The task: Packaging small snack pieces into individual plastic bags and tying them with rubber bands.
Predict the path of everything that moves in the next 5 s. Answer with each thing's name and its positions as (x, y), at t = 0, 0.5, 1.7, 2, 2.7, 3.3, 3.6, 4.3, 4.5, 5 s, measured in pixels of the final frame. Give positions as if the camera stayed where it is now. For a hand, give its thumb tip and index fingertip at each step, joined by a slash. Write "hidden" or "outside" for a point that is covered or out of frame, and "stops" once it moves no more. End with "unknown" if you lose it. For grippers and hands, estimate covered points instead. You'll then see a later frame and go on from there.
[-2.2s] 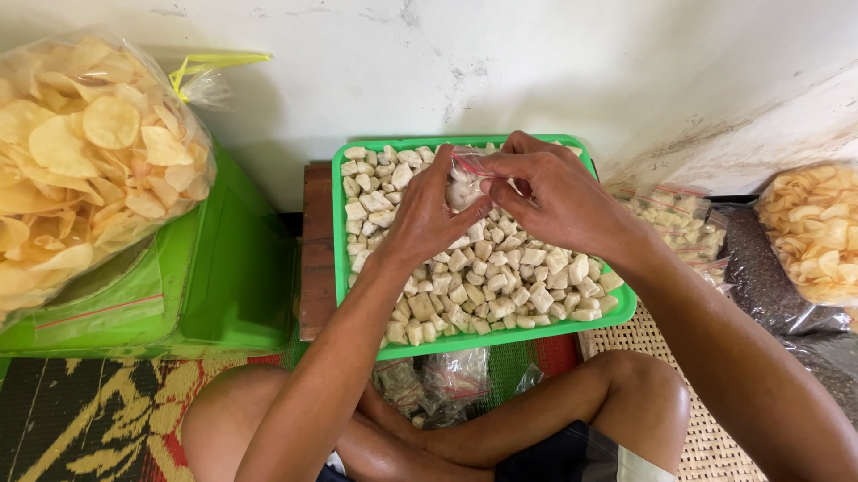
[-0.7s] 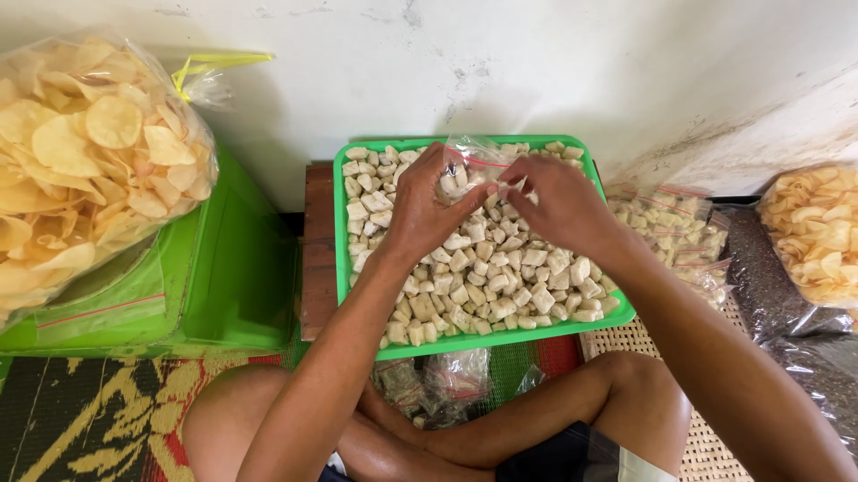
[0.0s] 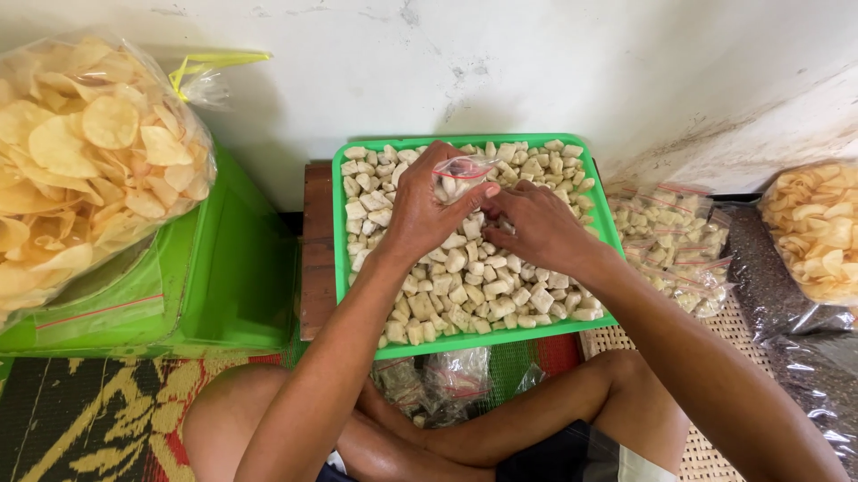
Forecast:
beige snack piece: hidden hidden hidden hidden hidden hidden hidden (540, 134) (515, 140) (499, 171)
left hand: (494, 186)/(473, 171) (496, 190)/(489, 173) (499, 199)/(485, 183) (511, 203)/(493, 168) (503, 205)/(485, 176) (499, 192)/(479, 172) (494, 185)/(473, 166) (494, 183)/(481, 159) (494, 197)/(483, 164) (495, 197)/(485, 182)
right hand: (491, 232)/(495, 220) (479, 229)/(488, 222) (469, 197)/(464, 176) (498, 166)/(491, 164) (492, 183)/(498, 170) (534, 136)/(521, 131) (488, 224)/(497, 212) (534, 145)/(547, 114) (510, 153)/(521, 125) (503, 182)/(494, 163)

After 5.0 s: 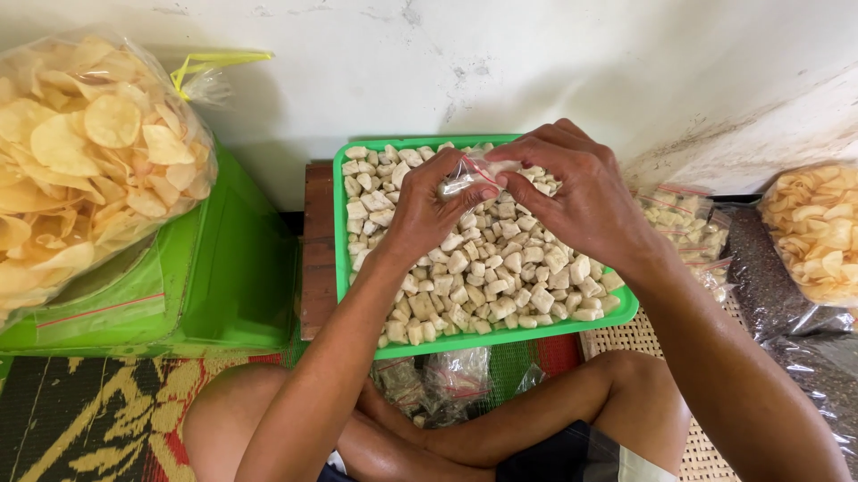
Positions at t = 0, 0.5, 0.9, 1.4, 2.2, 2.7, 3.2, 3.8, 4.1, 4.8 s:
beige snack piece: (499, 167) (483, 164) (486, 155) (483, 168) (482, 172) hidden hidden hidden hidden hidden
left hand: (495, 194)/(484, 179) (499, 190)/(483, 180) (494, 185)/(479, 173) (494, 189)/(478, 174) (496, 196)/(480, 164) (498, 200)/(479, 157) (496, 189)/(474, 159) (466, 159)/(469, 154) (461, 156)/(469, 154) (455, 151)/(449, 153)
right hand: (503, 179)/(494, 160) (495, 162)/(477, 148) (483, 179)/(494, 139) (477, 186)/(468, 153) (473, 192)/(467, 164) (481, 183)/(468, 171) (496, 170)/(493, 170) (492, 181)/(492, 168) (492, 186)/(487, 175) (487, 181)/(490, 169)

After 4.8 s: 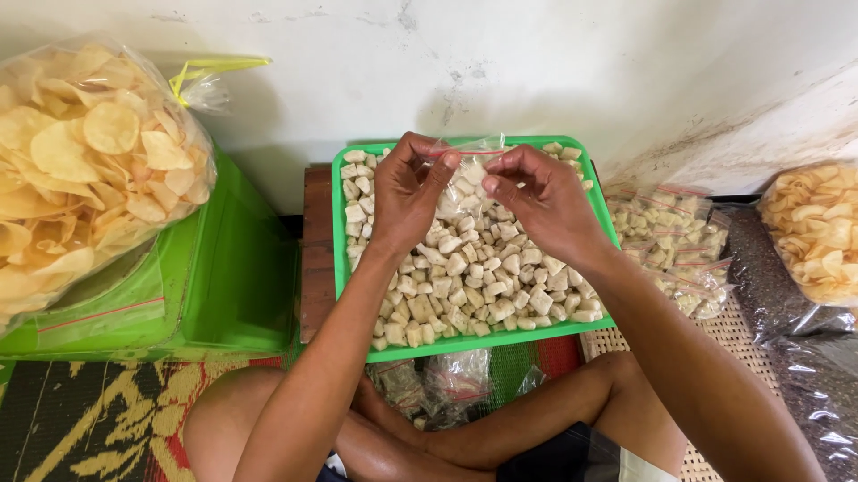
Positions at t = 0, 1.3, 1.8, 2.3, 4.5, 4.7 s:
small clear zip bag with red seal: (466, 181) (469, 189) (468, 190) (470, 195) (636, 310) (629, 304)
left hand: (456, 154)/(450, 156) (463, 163)/(463, 164) (456, 162)/(457, 162) (470, 174)/(463, 168) unknown
right hand: (488, 183)/(490, 171) (494, 176)/(496, 173) (489, 175)/(494, 164) (479, 183)/(484, 170) (657, 304)/(655, 305) (651, 303)/(654, 295)

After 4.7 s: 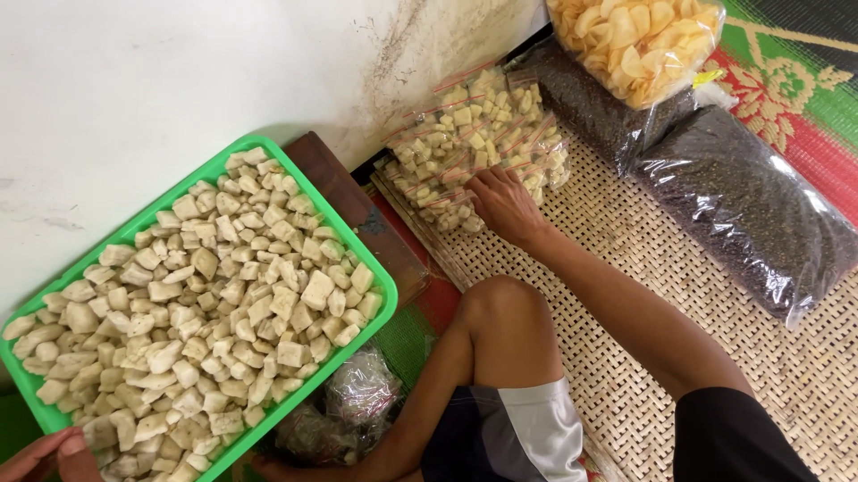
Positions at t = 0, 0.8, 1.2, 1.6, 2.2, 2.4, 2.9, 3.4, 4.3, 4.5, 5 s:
small clear zip bag with red seal: (459, 209) (421, 221) hidden hidden hidden hidden hidden hidden hidden hidden hidden
small clear zip bag with red seal: hidden hidden hidden hidden hidden (280, 431) (118, 468) (46, 366) (114, 336) (102, 343) (142, 328)
right hand: (474, 196)/(472, 187) (421, 184)/(419, 174) (211, 256)/(198, 257) (167, 301)/(158, 300) (159, 305)/(147, 309) (172, 304)/(154, 303) (145, 334)/(142, 336) (84, 386)/(94, 375) (148, 319)/(126, 338) (146, 322)/(145, 329) (143, 340)/(118, 326)

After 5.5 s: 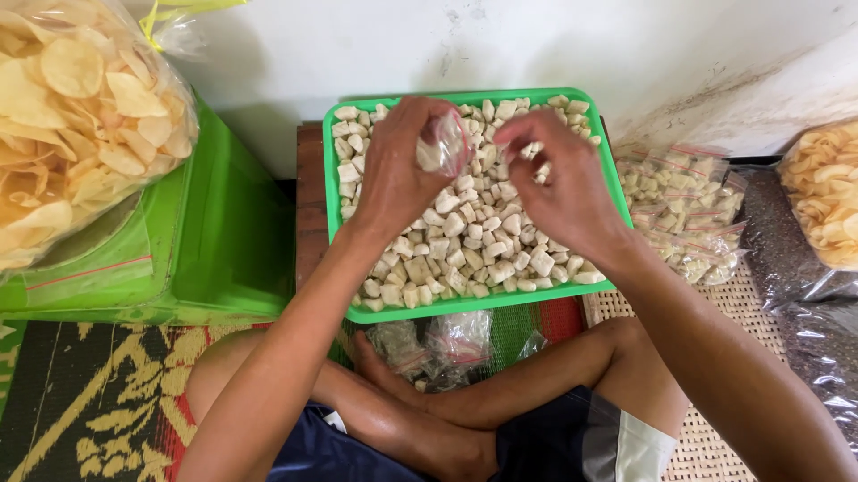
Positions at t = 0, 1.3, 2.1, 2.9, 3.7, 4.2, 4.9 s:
small clear zip bag with red seal: (444, 145) (446, 123) (434, 120) (443, 132) (426, 120) (410, 115) (431, 126)
left hand: (467, 155)/(454, 116) (464, 120)/(447, 97) (462, 112)/(437, 85) (474, 132)/(454, 98) (456, 109)/(432, 77) (448, 108)/(413, 65) (460, 115)/(439, 92)
right hand: (508, 165)/(492, 149) (489, 128)/(497, 102) (494, 199)/(495, 183) (458, 130)/(455, 114) (494, 153)/(478, 115) (431, 202)/(429, 149) (464, 197)/(464, 189)

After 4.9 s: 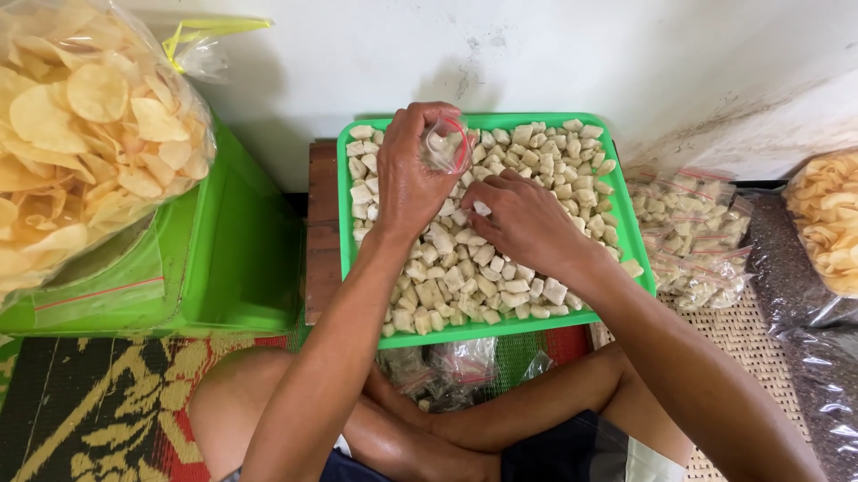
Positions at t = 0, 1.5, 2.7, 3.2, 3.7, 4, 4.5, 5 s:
small clear zip bag with red seal: (446, 147) (457, 150) (464, 145) (477, 149) (469, 137) (465, 133) (474, 142) (476, 152)
beige snack piece: (481, 208) (455, 138) hidden hidden hidden hidden hidden hidden
beige snack piece: hidden hidden hidden hidden hidden (490, 229) (521, 129) (490, 141)
left hand: (476, 137)/(456, 114) (487, 159)/(466, 116) (491, 156)/(466, 93) (501, 176)/(479, 107) (479, 155)/(462, 114) (480, 153)/(452, 103) (488, 164)/(472, 117) (492, 170)/(482, 129)
right hand: (475, 218)/(475, 210) (478, 140)/(476, 133) (494, 144)/(488, 148) (504, 151)/(495, 159) (515, 135)/(511, 121) (498, 242)/(496, 218) (539, 130)/(537, 123) (513, 137)/(511, 125)

